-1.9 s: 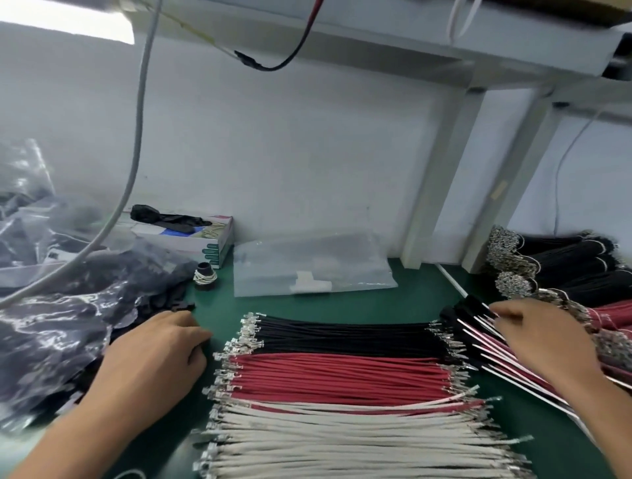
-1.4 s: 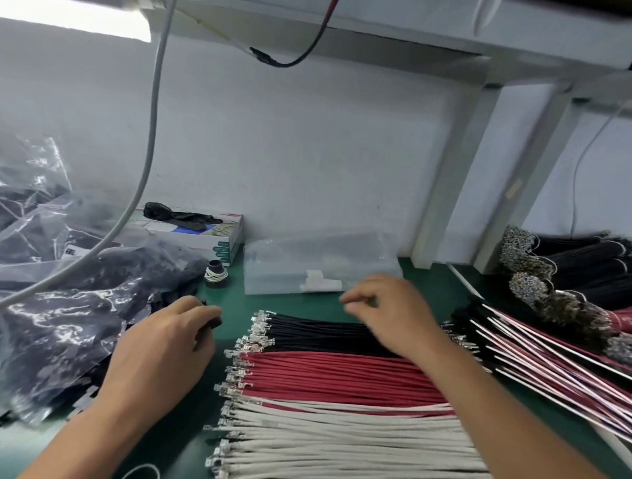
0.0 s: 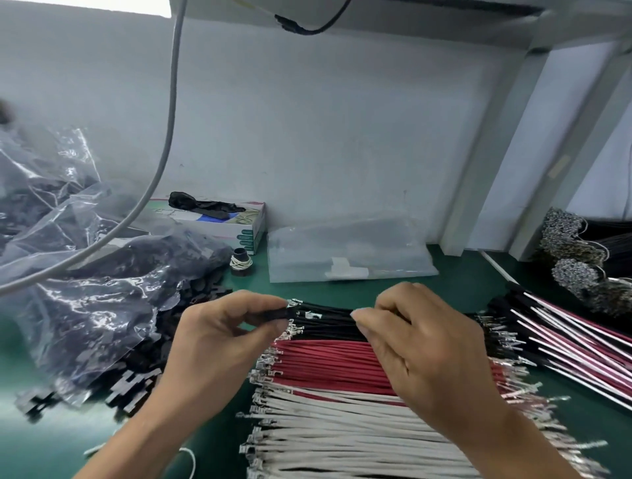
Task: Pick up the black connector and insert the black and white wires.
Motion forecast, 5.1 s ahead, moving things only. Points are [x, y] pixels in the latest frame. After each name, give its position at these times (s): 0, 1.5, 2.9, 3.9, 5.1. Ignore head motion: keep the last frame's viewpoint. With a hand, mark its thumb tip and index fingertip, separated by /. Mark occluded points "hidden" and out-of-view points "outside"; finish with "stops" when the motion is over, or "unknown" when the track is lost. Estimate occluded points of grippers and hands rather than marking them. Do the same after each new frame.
black plastic connector: [278, 314] [305, 353] [277, 317] [283, 315] [292, 324]
black wire with metal terminal: [341, 318] [375, 366] [391, 339] [341, 325] hidden
left hand: [286, 326]/[288, 305] [314, 368]/[324, 348] [287, 327]/[288, 309] [275, 321]/[281, 309] [292, 321]/[295, 322]
right hand: [369, 314]/[369, 318] [338, 347]/[336, 351] [319, 367]/[321, 370] [350, 333]/[336, 331] [345, 333]/[341, 337]

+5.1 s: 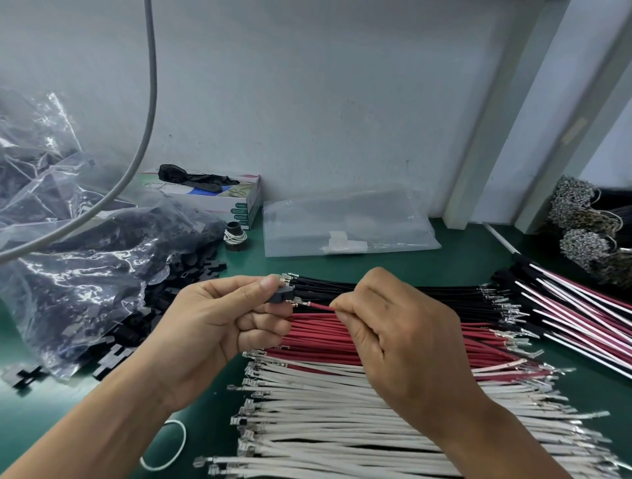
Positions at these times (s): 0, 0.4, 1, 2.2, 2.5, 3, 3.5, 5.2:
black plastic connector: [282, 294] [282, 294] [286, 301] [293, 322] [299, 314] [279, 302] [284, 306] [295, 327]
red wire with metal terminal: [326, 308] [329, 302] [328, 309] [320, 334] [331, 318] [370, 320] [323, 313] [321, 322]
white wire with metal terminal: hidden hidden hidden hidden hidden hidden [326, 321] [316, 331]
left hand: [280, 290]/[288, 294] [280, 286]/[289, 292] [286, 293]/[291, 296] [306, 335]/[308, 319] [307, 324]/[308, 308] [293, 311]/[291, 298] [293, 324]/[295, 301] [312, 338]/[313, 325]
right hand: [340, 304]/[335, 308] [346, 298]/[338, 305] [343, 307]/[335, 314] [327, 326]/[331, 338] [344, 312]/[348, 318] [323, 374]/[323, 372] [339, 315]/[335, 324] [324, 319]/[331, 332]

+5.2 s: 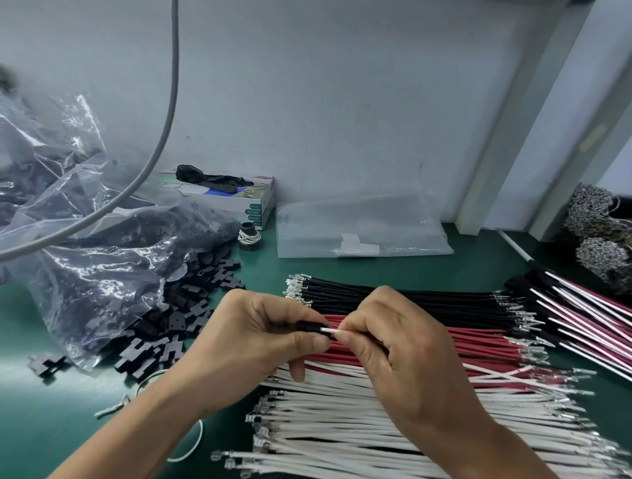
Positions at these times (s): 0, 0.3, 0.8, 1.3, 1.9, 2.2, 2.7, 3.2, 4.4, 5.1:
black plastic connector: [310, 327] [311, 317] [377, 172] outside hidden hidden hidden hidden hidden hidden
black wire with metal terminal: hidden hidden [447, 234] outside hidden hidden hidden hidden hidden hidden
red wire with metal terminal: [336, 323] [334, 315] [435, 223] outside hidden hidden hidden hidden hidden hidden
white wire with metal terminal: [332, 331] [334, 320] [451, 226] outside hidden hidden hidden hidden hidden hidden
black plastic connector: hidden hidden hidden hidden hidden [241, 278] [240, 274] [270, 279] [300, 315] [307, 320]
black wire with metal terminal: hidden hidden hidden hidden hidden hidden [351, 253] [360, 296] [387, 322] [371, 335]
left hand: [327, 338]/[328, 325] [320, 332]/[322, 313] [243, 303]/[251, 284] [232, 307]/[236, 296] [246, 283]/[253, 268] [234, 269]/[249, 254] [229, 260]/[244, 252] [281, 290]/[285, 271] [311, 330]/[319, 307] [313, 334]/[321, 308]
right hand: [340, 320]/[346, 333] [347, 312]/[351, 320] [459, 240]/[435, 239] outside [498, 274]/[489, 268] [345, 280]/[340, 268] [361, 254]/[348, 251] [382, 289]/[383, 295] [356, 314]/[352, 326] [340, 314]/[343, 326]

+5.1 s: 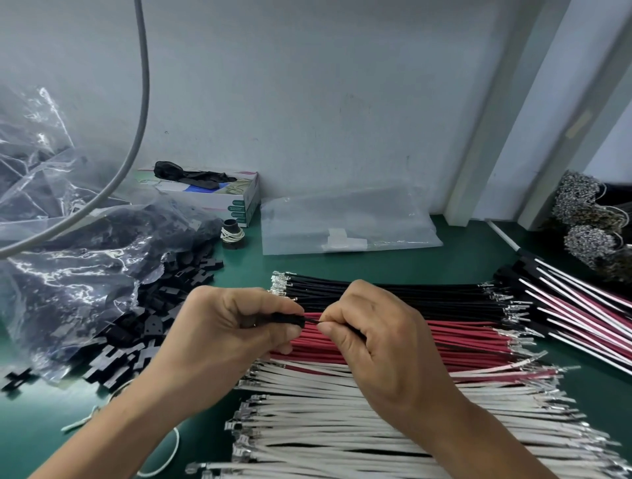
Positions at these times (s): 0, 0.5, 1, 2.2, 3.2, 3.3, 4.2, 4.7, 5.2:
black plastic connector: [287, 320] [266, 288] [261, 284] [272, 292] [277, 307] [277, 309] [274, 301] stops
black wire with metal terminal: [355, 333] [316, 295] [394, 304] [323, 295] hidden hidden hidden hidden hidden
red wire with metal terminal: hidden hidden [305, 314] [318, 305] [312, 314] [311, 315] [366, 321] [308, 309] [313, 307]
white wire with metal terminal: hidden hidden hidden hidden hidden hidden hidden [307, 323] [319, 308]
left hand: [295, 334]/[302, 307] [278, 296]/[276, 278] [258, 284]/[261, 266] [273, 288]/[281, 288] [286, 323]/[289, 297] [288, 326]/[289, 301] [280, 320]/[287, 294] stops
right hand: [322, 313]/[327, 325] [309, 317]/[313, 319] [324, 311]/[314, 313] [331, 305]/[329, 308] [321, 312]/[322, 315] [321, 310]/[324, 316] [279, 389]/[284, 371] [319, 325]/[319, 334] [332, 303]/[329, 310]

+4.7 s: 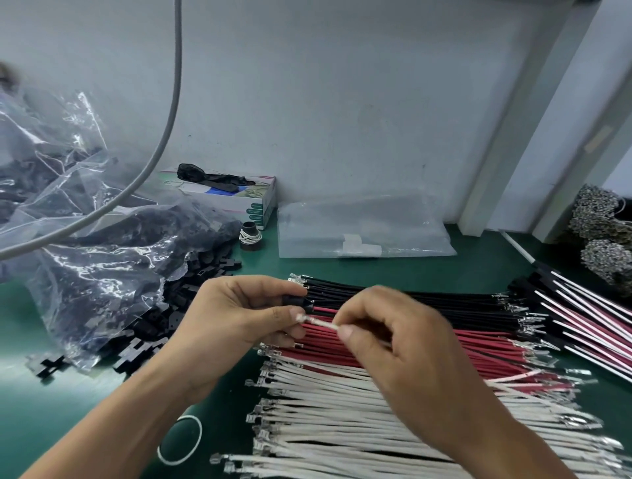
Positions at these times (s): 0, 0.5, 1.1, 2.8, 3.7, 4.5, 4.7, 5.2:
black plastic connector: [295, 301] [296, 300] [300, 306] [351, 178] hidden hidden hidden hidden
red wire with metal terminal: [328, 311] [333, 310] [331, 315] [401, 222] hidden hidden hidden hidden
white wire with metal terminal: [329, 325] [340, 311] [337, 312] [407, 221] hidden hidden hidden hidden
black plastic connector: hidden hidden hidden hidden [212, 307] [258, 295] [258, 292] [268, 284]
left hand: [302, 319]/[305, 295] [304, 321]/[307, 296] [305, 327]/[308, 299] [239, 253]/[240, 238] [194, 334]/[195, 323] [258, 307]/[272, 293] [260, 301]/[271, 283] [275, 295]/[285, 271]
right hand: [340, 327]/[340, 336] [352, 307]/[349, 313] [348, 310]/[350, 315] [415, 253]/[407, 258] outside/[617, 311] [333, 278]/[329, 278] [334, 278]/[330, 280] [387, 262]/[370, 248]

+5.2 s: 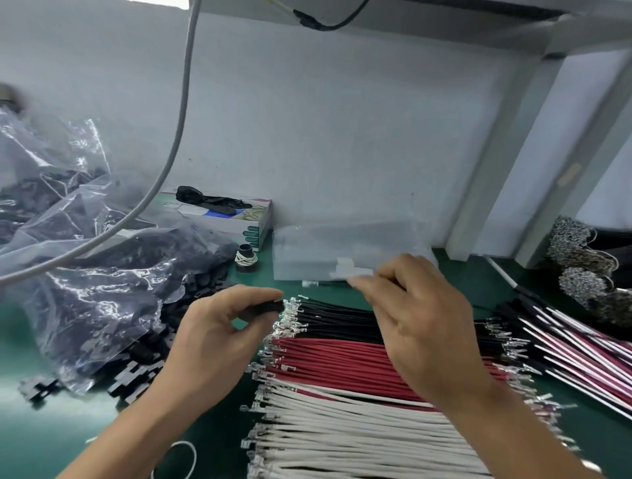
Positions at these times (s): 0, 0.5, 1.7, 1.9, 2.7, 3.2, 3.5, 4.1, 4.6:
black plastic connector: [265, 308] [286, 325] [291, 341] [292, 344] [283, 317] [280, 313] [275, 306] [291, 315] [288, 323]
black wire with metal terminal: [341, 284] [338, 327] [363, 357] [361, 358] [333, 325] [330, 323] [334, 316] hidden hidden
red wire with metal terminal: hidden hidden hidden hidden hidden hidden [316, 343] [331, 321] [324, 328]
left hand: [270, 318]/[282, 296] [301, 342]/[302, 318] [300, 352]/[313, 332] [299, 355]/[314, 333] [291, 325]/[293, 307] [290, 321]/[289, 305] [281, 315]/[282, 296] [286, 315]/[296, 315] [294, 317]/[298, 320]
right hand: [378, 288]/[362, 275] [355, 325]/[349, 322] [330, 338]/[332, 346] [330, 340]/[330, 349] [308, 364]/[309, 353] [312, 357]/[318, 362] [332, 342]/[325, 344] [350, 325]/[338, 317] [360, 323]/[349, 314]

